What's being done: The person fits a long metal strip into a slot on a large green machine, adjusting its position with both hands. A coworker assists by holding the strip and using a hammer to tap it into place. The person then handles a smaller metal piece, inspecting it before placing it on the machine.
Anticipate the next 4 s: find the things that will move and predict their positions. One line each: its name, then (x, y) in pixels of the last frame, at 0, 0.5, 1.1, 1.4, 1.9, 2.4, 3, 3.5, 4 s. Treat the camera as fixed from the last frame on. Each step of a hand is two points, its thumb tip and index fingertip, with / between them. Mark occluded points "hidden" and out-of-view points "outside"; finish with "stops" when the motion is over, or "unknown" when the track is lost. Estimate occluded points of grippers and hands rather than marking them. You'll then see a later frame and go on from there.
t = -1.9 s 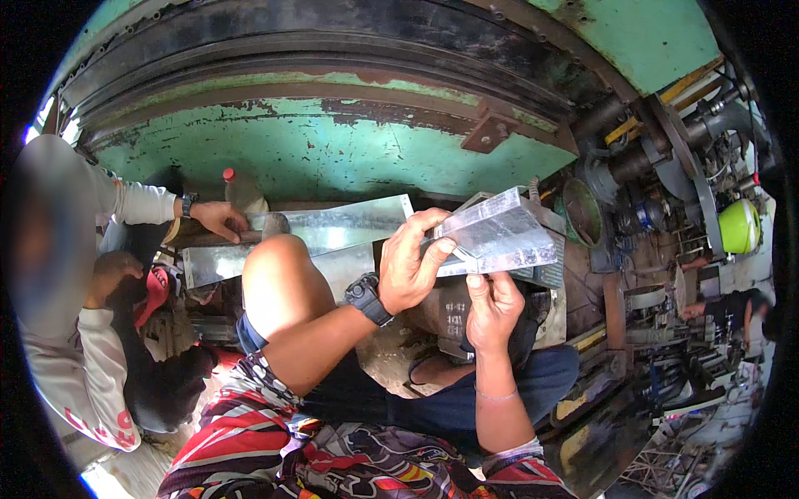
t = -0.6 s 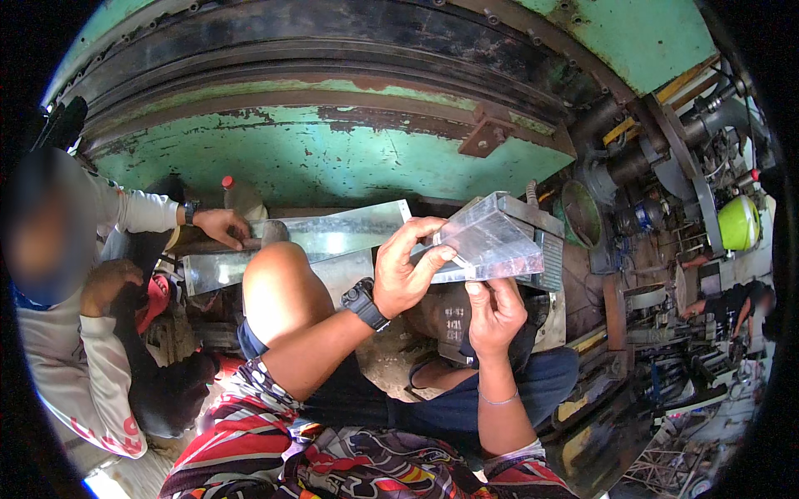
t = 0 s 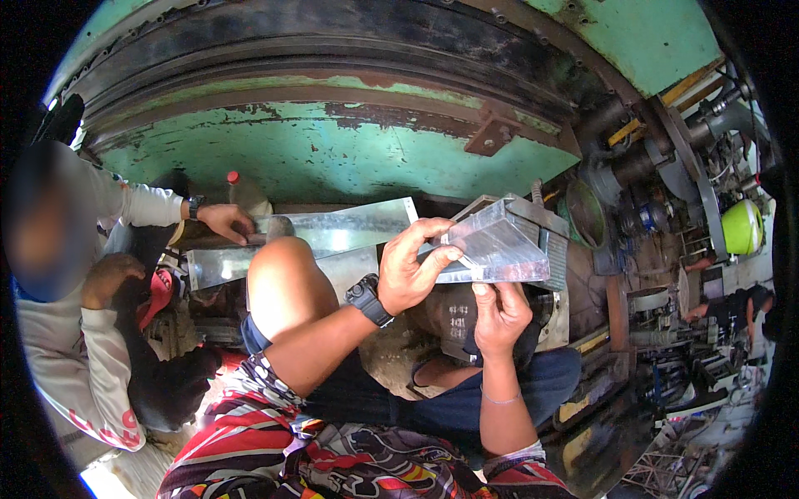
long bent metal channel: (449, 253) (450, 255) (449, 253) (450, 254) (450, 258) (453, 266) (452, 270) (451, 268) (447, 265)
small bent metal piece: (501, 245) (502, 246) (502, 243) (502, 244) (504, 252) (508, 262) (513, 269) (509, 276) (504, 271)
left hand: (456, 253)/(449, 227) (458, 257)/(452, 227) (455, 252)/(448, 225) (455, 253)/(448, 225) (457, 256)/(450, 229) (457, 264)/(449, 239) stops
right hand: (476, 281)/(480, 272) (476, 285)/(481, 274) (471, 286)/(479, 274) (470, 287)/(479, 273) (471, 288)/(481, 272) (473, 296)/(478, 285) (471, 308)/(480, 290) (465, 307)/(492, 289) (461, 301)/(475, 289)

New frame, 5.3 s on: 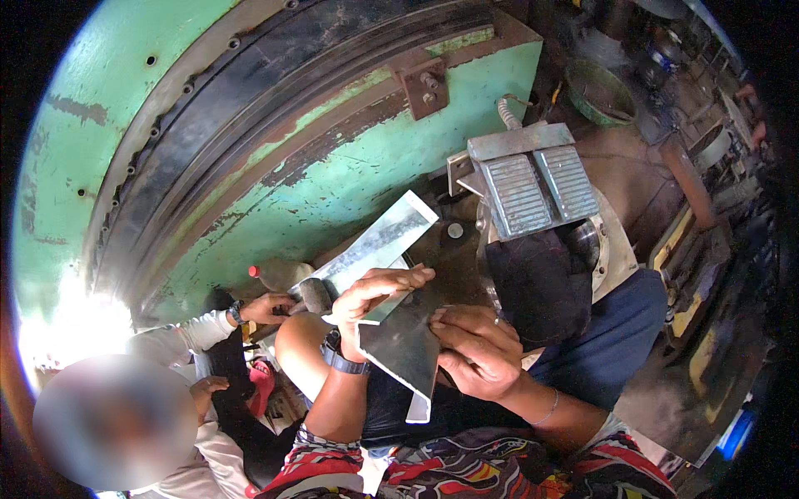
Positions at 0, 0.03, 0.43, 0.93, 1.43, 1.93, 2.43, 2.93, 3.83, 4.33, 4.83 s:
long bent metal channel: (390, 304) (389, 305) (411, 298) (405, 298) (414, 282) (392, 293) (364, 275) (374, 277) (473, 171) (531, 243) (641, 164)
small bent metal piece: (407, 352) (406, 354) (441, 358) (414, 355) (440, 332) (466, 246) (434, 348) (412, 310) (376, 323) stops
left hand: (408, 309)/(403, 287) (406, 310)/(402, 288) (407, 305)/(411, 276) (413, 292)/(415, 277) (409, 296)/(427, 269) (342, 263)/(400, 267) (306, 245)/(360, 248) (325, 239)/(379, 253) (462, 306)/(422, 224) (526, 167)/(545, 190) (663, 252)/(689, 115)
right hand: (432, 348)/(439, 324) (432, 348)/(439, 325) (429, 349)/(437, 323) (432, 350)/(432, 329) (425, 350)/(434, 330) (484, 315)/(483, 306) (457, 346)/(464, 347) (416, 304)/(416, 306) (508, 125)/(500, 129) (560, 79)/(538, 85) (646, 116)/(623, 123)

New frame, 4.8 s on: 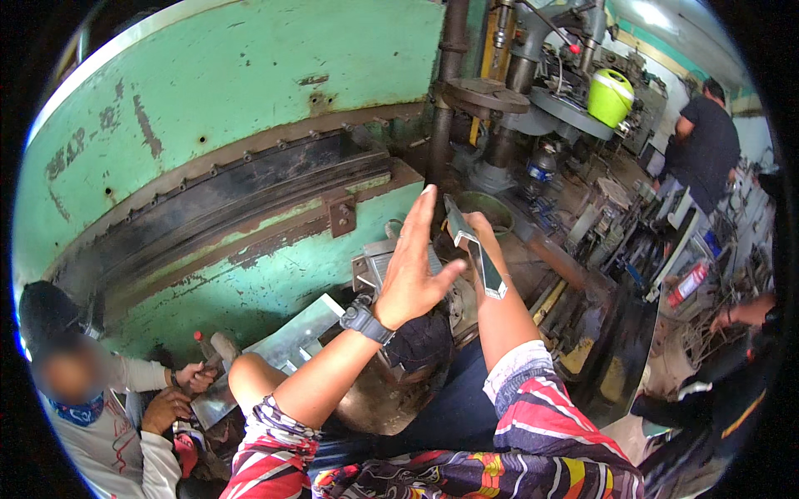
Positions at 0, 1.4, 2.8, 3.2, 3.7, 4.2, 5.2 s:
long bent metal channel: (467, 240) (449, 247) (476, 270) (502, 274) (568, 264) (577, 253) (476, 349)
left hand: (454, 260)/(429, 191) (489, 274)/(456, 220) (472, 341)/(514, 294) (444, 334)/(467, 284) (363, 308)/(346, 275) (317, 331)/(304, 305) (286, 356)/(284, 331)
right hand: (466, 211)/(451, 219) (487, 214)/(453, 212) (488, 193)/(455, 220) (509, 193)/(509, 197) (586, 186)/(557, 181) (574, 193)/(586, 180) (470, 362)/(489, 346)

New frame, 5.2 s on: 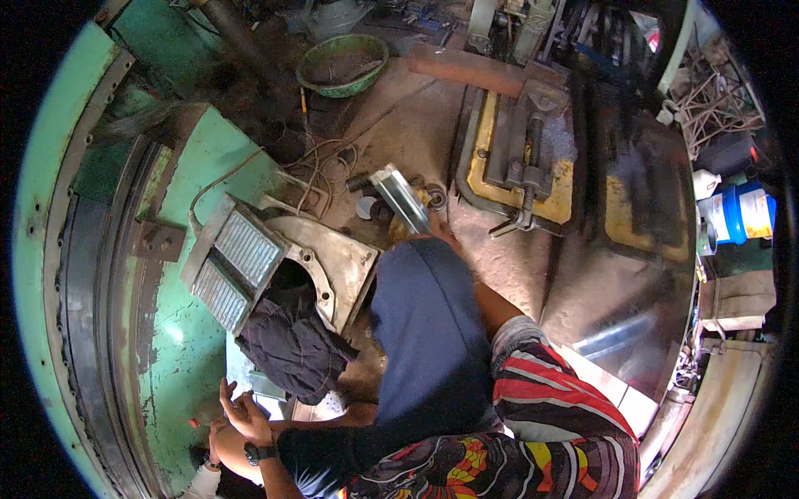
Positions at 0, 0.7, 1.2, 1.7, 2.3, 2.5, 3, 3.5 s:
long flat metal strip: (237, 372) (237, 372) (237, 372) (258, 368) (260, 366) (251, 361) (211, 353) (117, 358)
left hand: (244, 398)/(222, 382) (254, 406)/(231, 389) (195, 414)/(182, 405) (256, 349)/(232, 340) (259, 335)/(247, 327) (245, 328)/(236, 323) (194, 330)/(191, 321) (90, 357)/(81, 343)
right hand: (423, 246)/(435, 214) (435, 252)/(445, 232) (463, 211)/(465, 204) (427, 163)/(420, 132) (386, 201)/(375, 163) (366, 218)/(353, 176) (289, 285)/(273, 238) (212, 359)/(191, 330)

